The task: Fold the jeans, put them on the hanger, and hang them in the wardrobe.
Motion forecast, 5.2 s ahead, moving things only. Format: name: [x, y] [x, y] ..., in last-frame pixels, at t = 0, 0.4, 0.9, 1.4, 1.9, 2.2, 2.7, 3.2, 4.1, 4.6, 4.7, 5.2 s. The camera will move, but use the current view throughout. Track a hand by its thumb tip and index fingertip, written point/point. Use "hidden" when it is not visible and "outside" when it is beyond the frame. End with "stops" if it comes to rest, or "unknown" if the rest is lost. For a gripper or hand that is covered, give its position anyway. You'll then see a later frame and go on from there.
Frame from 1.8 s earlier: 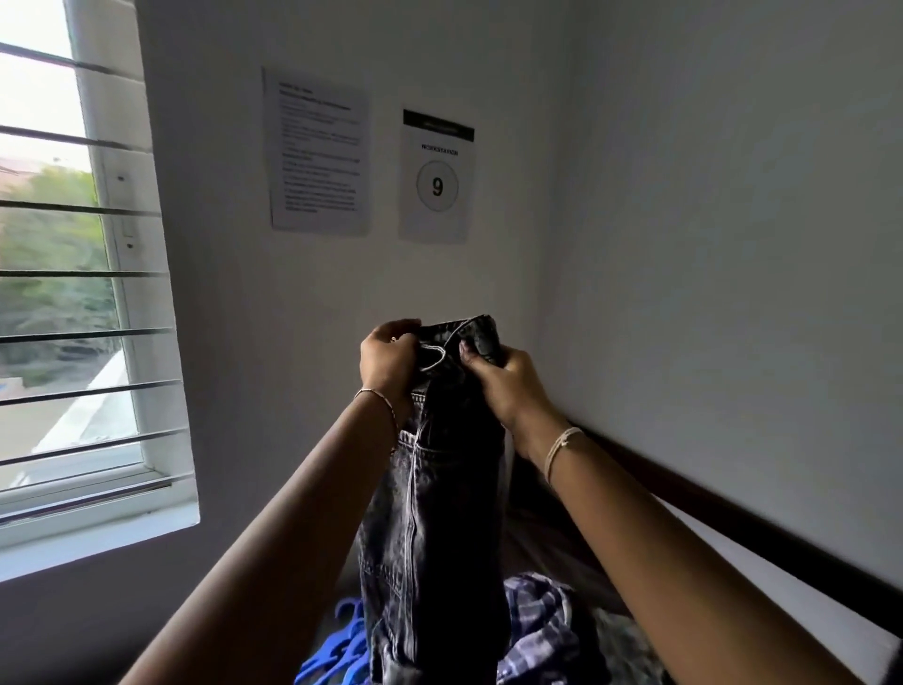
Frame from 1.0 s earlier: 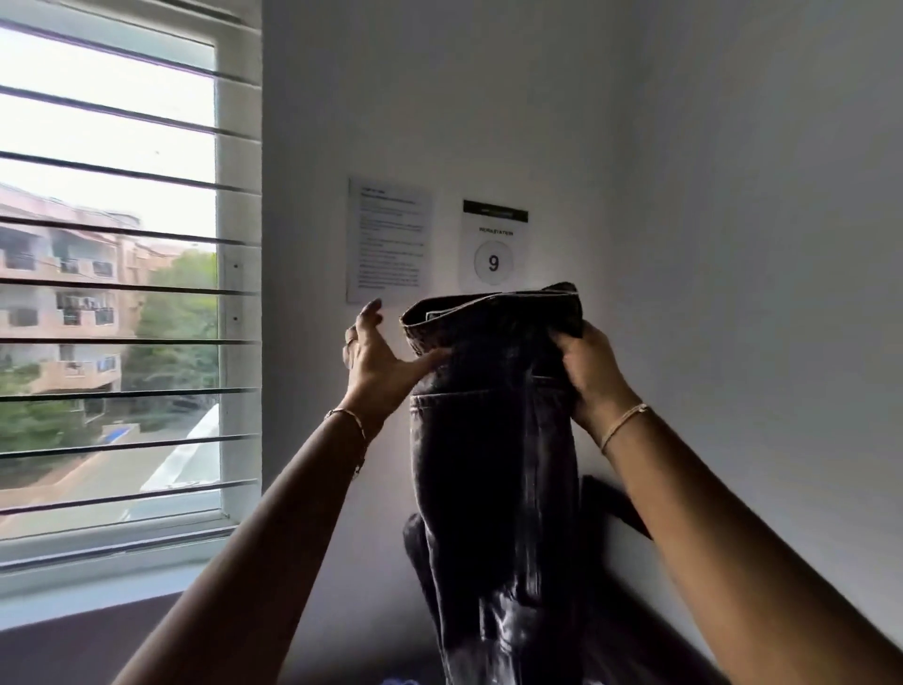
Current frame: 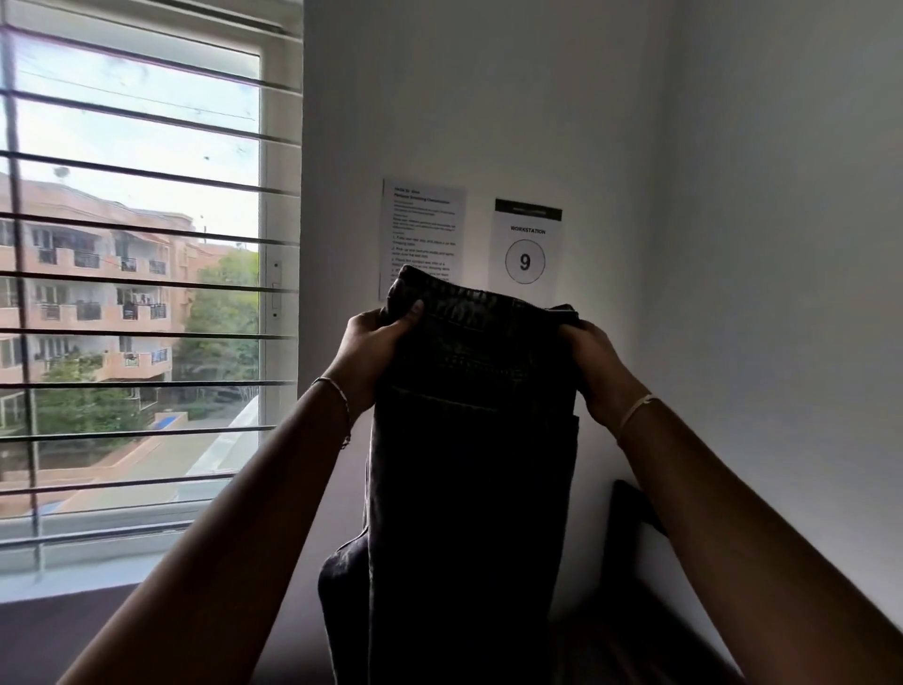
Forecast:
dark grey jeans: [468, 487] [465, 521] [432, 547] [435, 565] [445, 557] [442, 541] [468, 523] [454, 518] [417, 501] [403, 617] [400, 630] outside
left hand: [424, 305]/[429, 318] [452, 324]/[457, 337] [390, 339]/[401, 354] [349, 547]/[344, 593] [322, 536]/[329, 550] [318, 502]/[313, 531] [420, 528]/[410, 517] [402, 573]/[404, 556] unknown
right hand: [547, 332]/[535, 326] [457, 331]/[481, 318] [403, 345]/[445, 349] [405, 344]/[453, 356] [438, 349]/[486, 356] [440, 331]/[484, 334] [433, 319]/[479, 319] [422, 314]/[467, 312] [371, 335]/[401, 310] [422, 466]/[411, 451] [426, 483]/[420, 472] [451, 572]/[455, 576]

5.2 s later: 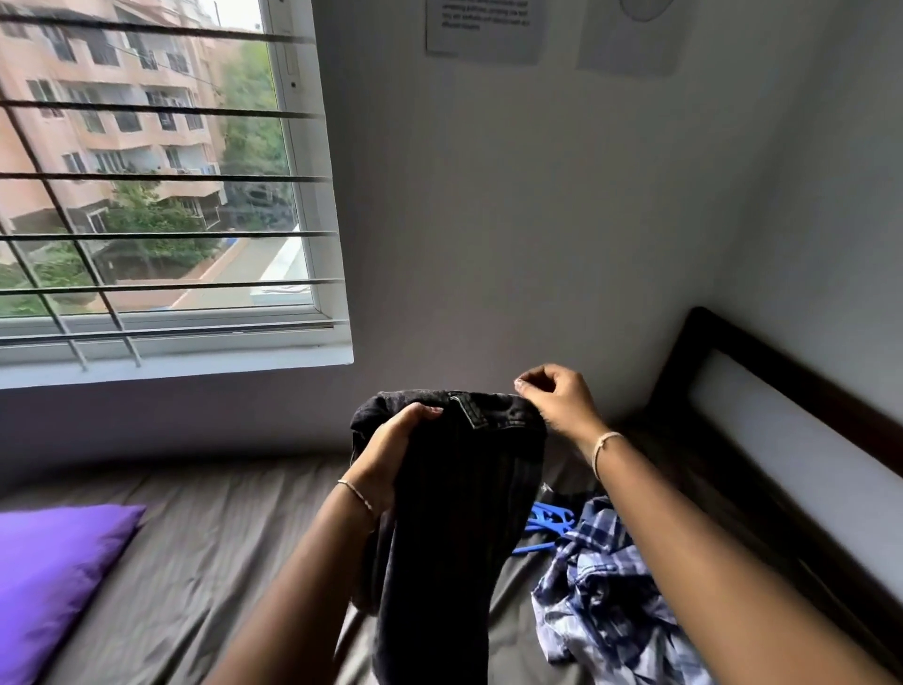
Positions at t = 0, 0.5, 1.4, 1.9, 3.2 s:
dark grey jeans: [449, 516] [457, 519] [487, 481] [535, 472] [542, 514]
left hand: [443, 416]/[456, 434] [414, 406]/[434, 409] [453, 312]/[463, 353] [458, 299]/[506, 341] [484, 388]/[506, 361]
right hand: [514, 388]/[519, 393] [542, 442]/[501, 455] [547, 401]/[525, 389] [621, 314]/[593, 298] [601, 398]/[581, 379]

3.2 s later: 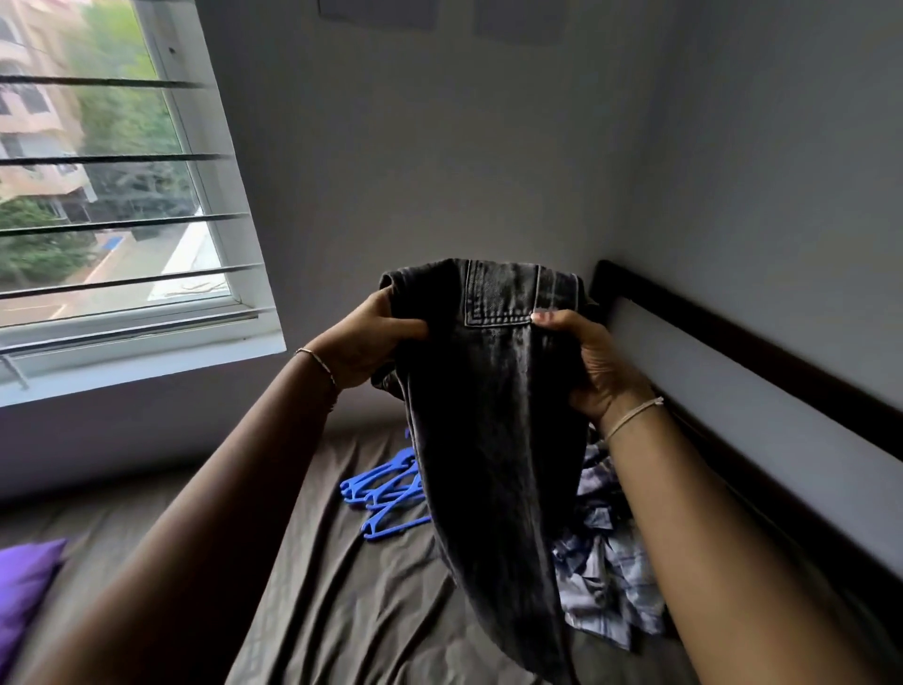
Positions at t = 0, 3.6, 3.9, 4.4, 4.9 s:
dark grey jeans: [491, 438] [243, 528] [377, 590] [395, 620] [388, 625]
left hand: [427, 338]/[443, 310] [275, 602]/[228, 559] [404, 669]/[381, 600] [418, 657]/[381, 624] [487, 540]/[470, 552]
right hand: [529, 328]/[511, 317] [310, 517]/[304, 498] [483, 565]/[480, 547] [503, 583]/[502, 593] [535, 615]/[520, 625]

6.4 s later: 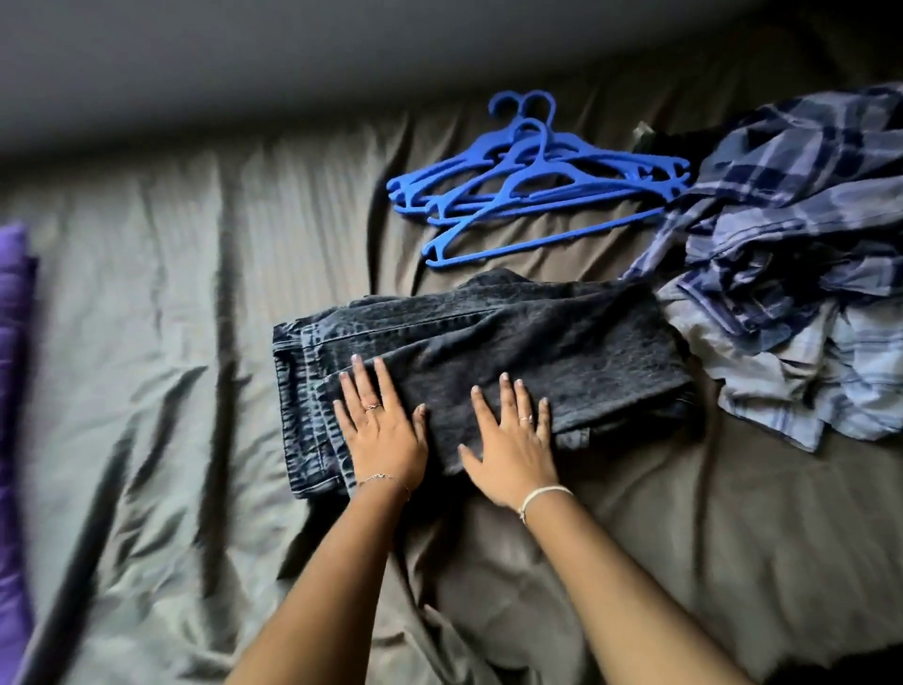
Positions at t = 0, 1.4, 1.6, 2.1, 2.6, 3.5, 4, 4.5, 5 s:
blue plastic hanger: [543, 201] [543, 201] [543, 201] [543, 201] [543, 201] [541, 218] [542, 189] [556, 315] [806, 424]
left hand: [422, 400]/[373, 363] [321, 394]/[338, 391] [320, 360]/[329, 384] [352, 383]/[330, 334] [466, 330]/[440, 316] [497, 269]/[503, 264] [471, 275]/[485, 267] [450, 364]/[463, 360] [632, 411]/[641, 338]
right hand: [460, 445]/[476, 382] [349, 355]/[384, 331] [328, 431]/[329, 373] [400, 402]/[416, 341] [524, 359]/[562, 289] [532, 341]/[576, 285] [650, 269]/[730, 216] [659, 384]/[695, 346] [834, 509]/[792, 481]

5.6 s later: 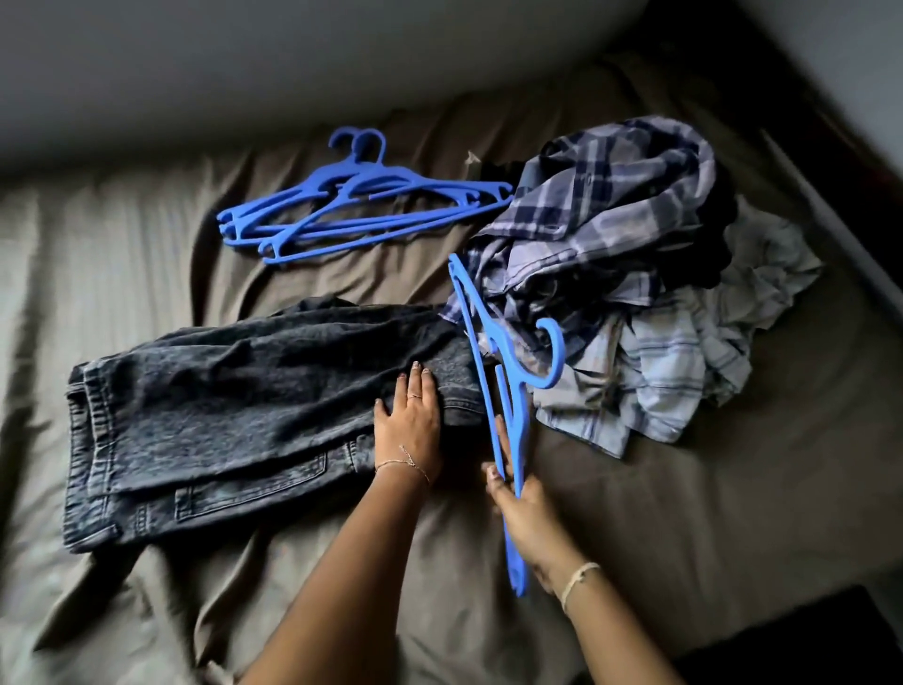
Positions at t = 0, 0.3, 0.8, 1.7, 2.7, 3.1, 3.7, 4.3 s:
dark grey jeans: [275, 417] [261, 417] [241, 444] [256, 431] [252, 425] [272, 433] [255, 443] [22, 470]
blue plastic hanger: [504, 403] [509, 401] [437, 423] [381, 428] [266, 424] [247, 426] [253, 437] [132, 453]
left hand: [429, 423]/[421, 366] [410, 413]/[395, 377] [400, 469]/[402, 400] [318, 406]/[403, 417] [248, 406]/[243, 441] [243, 404]/[239, 435] [265, 432]/[257, 452] [149, 447]/[134, 455]
right hand: [486, 470]/[481, 448] [503, 468]/[492, 465] [405, 476]/[413, 478] [428, 405]/[467, 421] [402, 426]/[408, 415] [441, 451]/[446, 445] [331, 488]/[395, 443] [109, 624]/[190, 478]

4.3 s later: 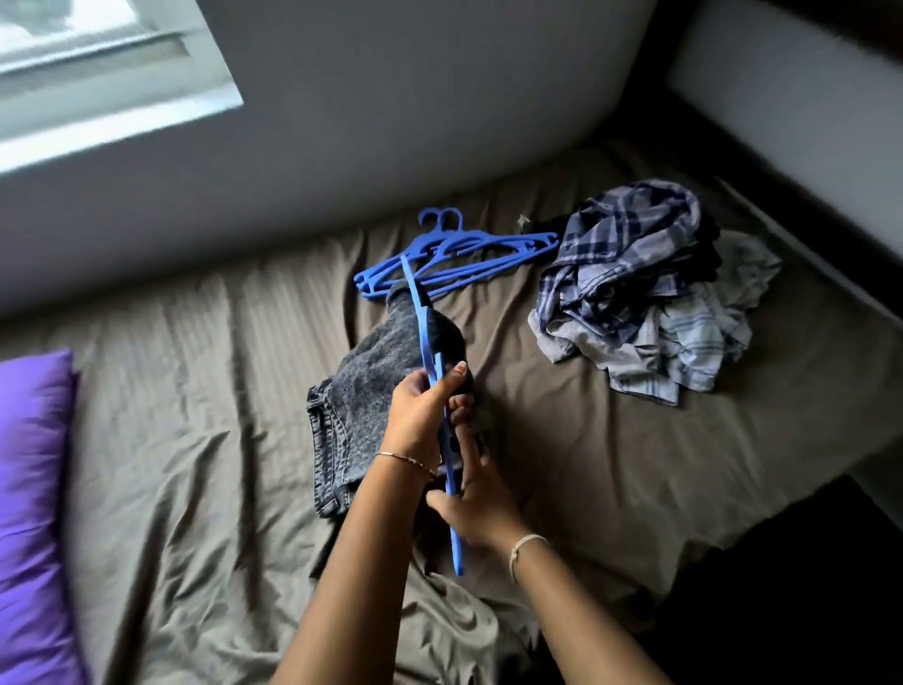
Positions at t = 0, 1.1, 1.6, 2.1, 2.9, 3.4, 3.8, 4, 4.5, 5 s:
dark grey jeans: [381, 403] outside hidden hidden hidden hidden hidden hidden hidden hidden

